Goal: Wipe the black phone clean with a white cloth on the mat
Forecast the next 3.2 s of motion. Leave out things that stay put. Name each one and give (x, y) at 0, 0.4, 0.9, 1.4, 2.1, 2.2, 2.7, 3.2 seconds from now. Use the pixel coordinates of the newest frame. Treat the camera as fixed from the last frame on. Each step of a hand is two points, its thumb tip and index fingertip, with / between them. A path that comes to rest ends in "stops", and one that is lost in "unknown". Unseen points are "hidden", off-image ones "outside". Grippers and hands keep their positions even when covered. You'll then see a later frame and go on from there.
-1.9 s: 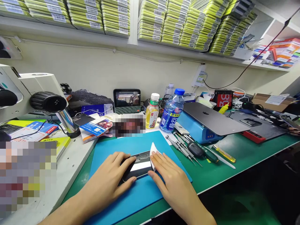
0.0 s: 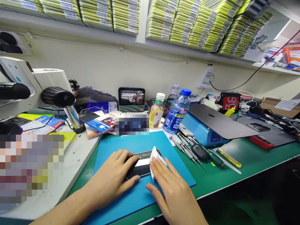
white cleaning cloth: (156, 158) (151, 150) (149, 153) (145, 155) (138, 150) (137, 152) (132, 153) (131, 152)
left hand: (136, 174)/(141, 159) (136, 174)/(141, 158) (137, 176)/(136, 153) (135, 174)/(136, 151) (126, 172)/(144, 157) (125, 172)/(143, 156) (124, 175)/(138, 162) (127, 176)/(137, 159)
right hand: (149, 183)/(147, 161) (147, 169)/(144, 152) (143, 173)/(142, 155) (137, 181)/(137, 160) (128, 171)/(125, 157) (130, 176)/(126, 160) (118, 184)/(118, 162) (120, 179)/(121, 160)

